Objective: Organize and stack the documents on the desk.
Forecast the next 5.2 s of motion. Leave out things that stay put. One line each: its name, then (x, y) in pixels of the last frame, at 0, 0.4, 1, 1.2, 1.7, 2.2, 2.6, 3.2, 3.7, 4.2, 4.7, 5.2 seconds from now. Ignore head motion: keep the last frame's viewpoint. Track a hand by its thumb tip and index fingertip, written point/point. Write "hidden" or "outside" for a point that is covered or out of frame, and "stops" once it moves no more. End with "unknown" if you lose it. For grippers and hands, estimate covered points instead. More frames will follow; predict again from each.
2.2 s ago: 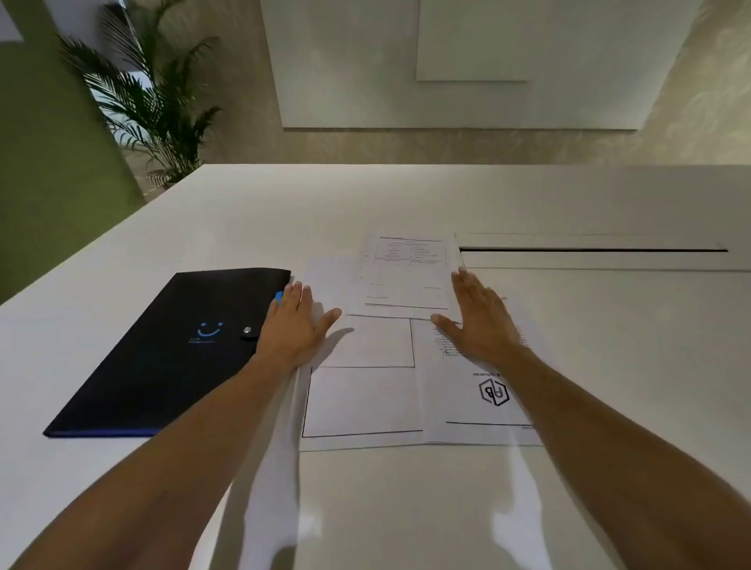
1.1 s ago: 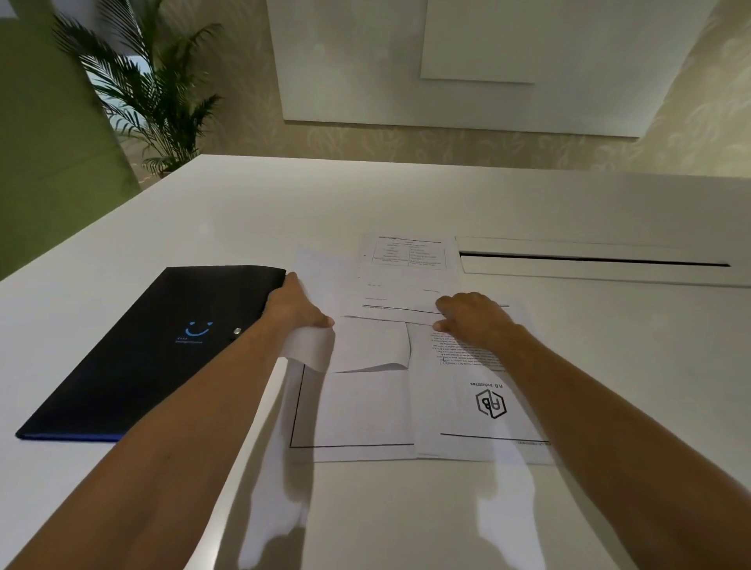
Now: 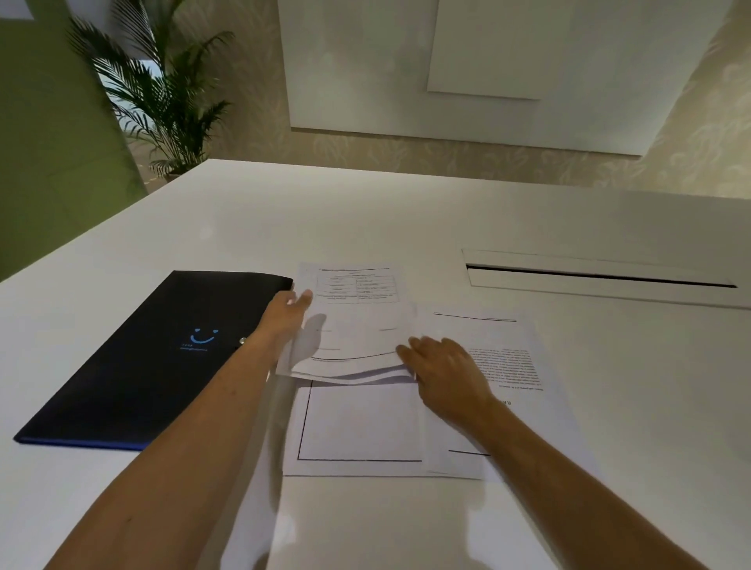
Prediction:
document with printed table: (353, 317) (352, 311) (396, 214) (413, 193) (415, 262) (411, 259) (429, 276) (433, 358) (433, 358) (433, 359) (450, 352) (448, 402)
bordered BIBLIOGRAPHY document: (359, 414) (359, 414) (359, 414) (359, 414) (359, 414) (359, 414) (359, 414) (359, 414) (358, 386) (358, 363) (444, 258) (458, 222)
left hand: (308, 289)/(301, 297) (324, 316)/(306, 295) (338, 248)/(322, 219) (347, 236)/(329, 206) (365, 263)/(351, 235) (355, 263)/(360, 238) (340, 284)/(337, 272) (361, 352)/(306, 300) (362, 353)/(315, 301) (340, 323)/(308, 289) (346, 221)/(308, 141) (337, 188)/(323, 140)
right hand: (426, 372)/(408, 347) (397, 365)/(395, 346) (437, 246)/(438, 222) (458, 231)/(467, 203) (451, 286)/(463, 260) (453, 278)/(466, 252) (472, 283)/(481, 262) (475, 351)/(472, 337) (476, 346)/(476, 330) (478, 350)/(475, 336) (482, 343)/(480, 320) (473, 345)/(475, 321)

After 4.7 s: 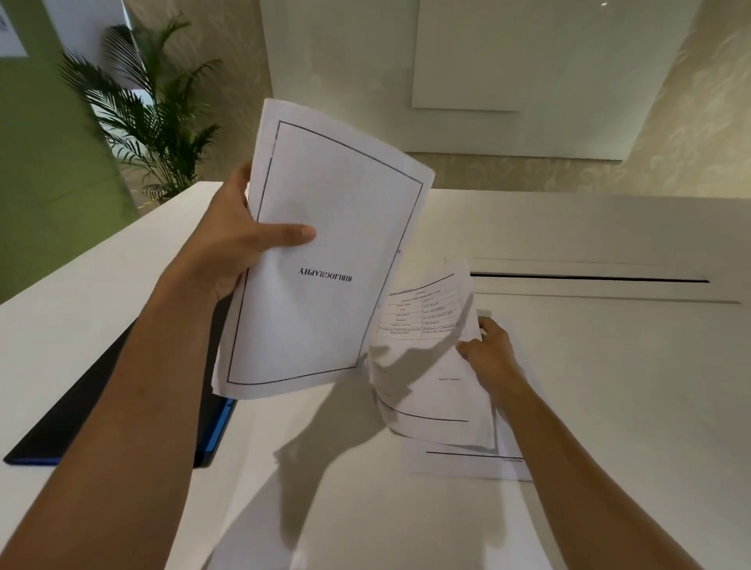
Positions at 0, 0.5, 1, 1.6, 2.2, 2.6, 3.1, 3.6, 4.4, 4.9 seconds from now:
document with printed table: (429, 356) (429, 405) (474, 403) hidden hidden hidden hidden hidden hidden hidden
bordered BIBLIOGRAPHY document: (319, 256) (343, 230) (384, 338) (374, 323) (372, 299) (353, 299) (342, 354) (338, 353) (331, 357) (349, 356)
letter with hexagon logo: (472, 461) (472, 461) (472, 461) (472, 461) (472, 461) (472, 461) (472, 461) (450, 383) (444, 384) (447, 360)
left hand: (315, 235)/(278, 163) (305, 205)/(292, 162) (356, 301)/(339, 284) (348, 278)/(303, 237) (353, 277)/(331, 254) (335, 276)/(326, 263) (318, 338)/(296, 331) (317, 342)/(299, 333) (318, 340)/(292, 328) (334, 324)/(329, 314)
right hand: (460, 346)/(458, 324) (452, 348)/(454, 325) (442, 343)/(437, 319) (447, 288)/(436, 277) (434, 310)/(443, 279) (468, 291)/(484, 293) (471, 377)/(522, 364) (465, 377)/(517, 369) (486, 366)/(503, 357) (458, 330)/(452, 321)

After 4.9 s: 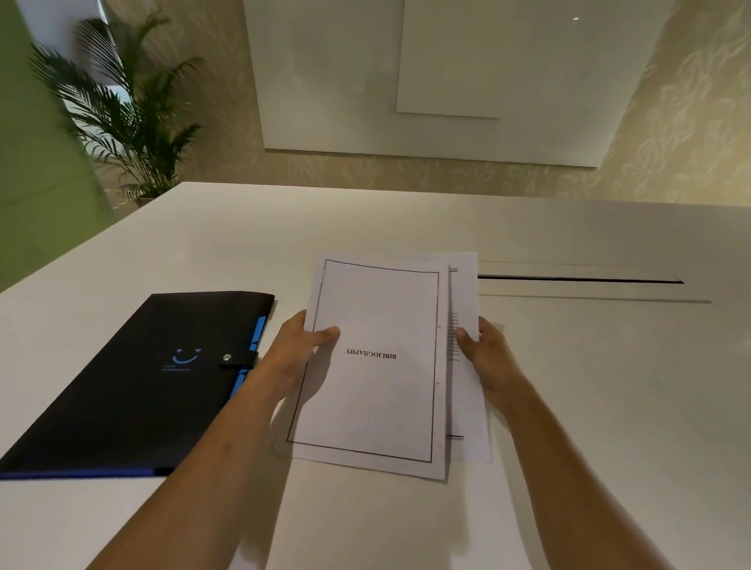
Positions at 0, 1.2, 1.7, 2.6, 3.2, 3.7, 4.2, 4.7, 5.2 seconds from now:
bordered BIBLIOGRAPHY document: (373, 356) (396, 268) (396, 279) (397, 281) (406, 287) (415, 297) (399, 292) (387, 308) (392, 304)
left hand: (335, 326)/(329, 316) (338, 252)/(307, 208) (352, 282)/(331, 253) (345, 299)/(341, 284) (346, 257)/(348, 248) (349, 245)/(348, 238) (328, 268)/(317, 249) (323, 310)/(305, 288) (327, 308)/(310, 285)
right hand: (458, 331)/(451, 322) (439, 275)/(459, 240) (435, 304)/(448, 273) (432, 316)/(439, 289) (488, 257)/(555, 218) (482, 267)/(485, 251) (479, 281)/(483, 266) (463, 319)/(468, 295) (462, 311)/(465, 296)

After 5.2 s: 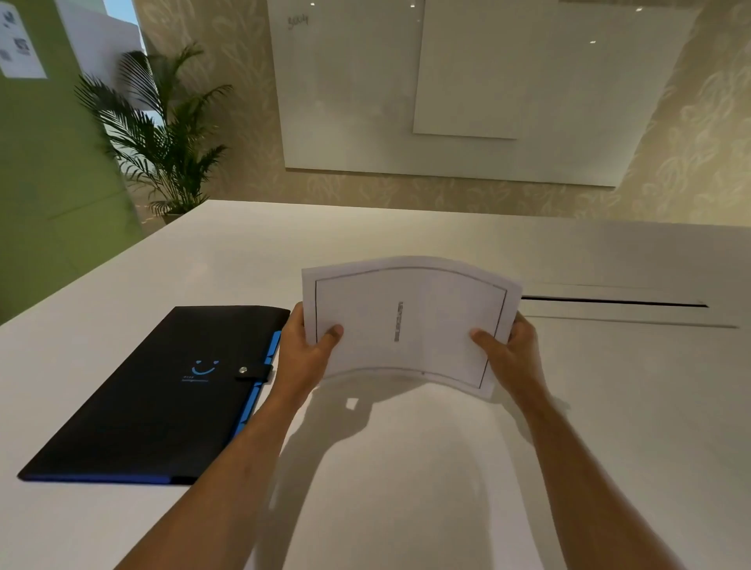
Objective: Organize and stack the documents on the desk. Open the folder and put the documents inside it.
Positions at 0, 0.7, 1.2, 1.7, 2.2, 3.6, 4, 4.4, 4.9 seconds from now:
bordered BIBLIOGRAPHY document: (404, 322) (403, 324) (425, 289) (389, 283) (394, 286) (386, 348) (383, 371) stops
left hand: (340, 325)/(325, 302) (339, 339)/(325, 315) (283, 281)/(292, 282) (346, 287)/(330, 279) (339, 257)/(342, 248) (342, 343)/(327, 328) (342, 364)/(330, 339) (337, 366)/(335, 371) (240, 361)/(247, 342)
right hand: (474, 331)/(477, 316) (469, 343)/(472, 327) (474, 334)/(482, 320) (420, 348)/(424, 333) (431, 295)/(441, 270) (442, 366)/(440, 351) (434, 387)/(438, 362) (433, 384)/(448, 382) (325, 346)/(330, 336)

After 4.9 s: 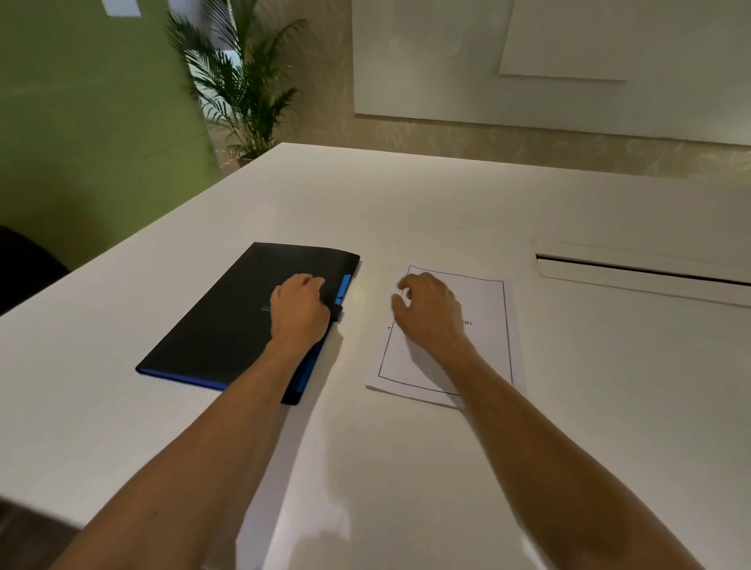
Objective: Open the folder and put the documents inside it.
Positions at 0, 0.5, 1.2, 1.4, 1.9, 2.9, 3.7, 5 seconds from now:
black folder with blue smiley: (256, 315) (256, 315) (256, 315) (256, 308) (259, 304) (305, 295) (301, 302) (299, 300)
left hand: (313, 299)/(319, 282) (308, 313)/(303, 288) (317, 300)/(308, 288) (340, 305)/(315, 290) (343, 300)/(343, 287) (327, 263)/(327, 223) (394, 322)/(358, 308) (390, 319)/(355, 303)
right hand: (397, 293)/(401, 284) (315, 309)/(331, 307) (332, 298)/(335, 274) (342, 299)/(349, 280) (360, 298)/(362, 286) (392, 278)/(391, 269) (492, 320)/(515, 326) (502, 327)/(504, 312)

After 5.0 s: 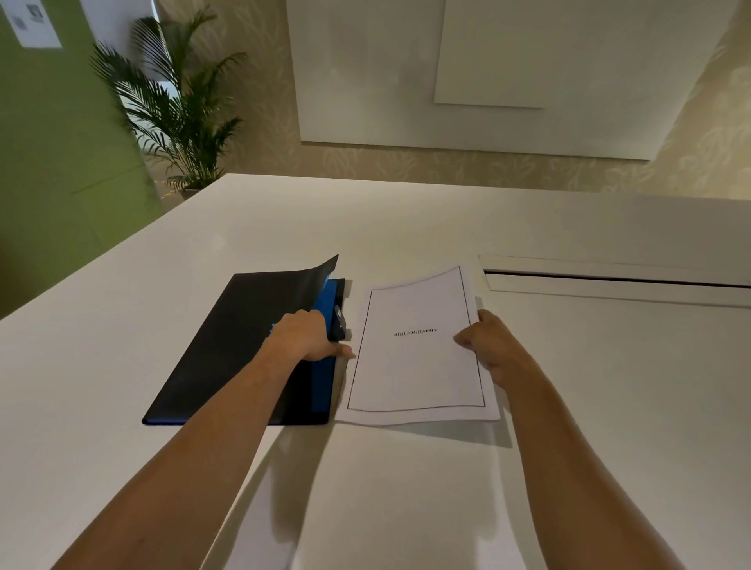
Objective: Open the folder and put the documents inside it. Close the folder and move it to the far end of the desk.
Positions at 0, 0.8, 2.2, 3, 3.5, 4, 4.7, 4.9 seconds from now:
black folder with blue smiley: (255, 343) (298, 336) (367, 348) (370, 349) (370, 349) (372, 351) (459, 245) (480, 221)
bordered BIBLIOGRAPHY document: (417, 341) (389, 315) hidden hidden hidden hidden hidden hidden
left hand: (352, 348)/(315, 335) (348, 308)/(344, 298) (429, 347)/(407, 342) (417, 347)/(420, 331) (381, 322)/(381, 314) (335, 334)/(306, 316) (413, 250)/(406, 229) (438, 233)/(436, 220)
right hand: (460, 344)/(461, 330) (419, 296)/(422, 275) (437, 331)/(441, 326) (426, 340)/(424, 337) (433, 346)/(439, 341) (423, 356)/(439, 366) (504, 271)/(520, 258) (519, 243)/(533, 232)

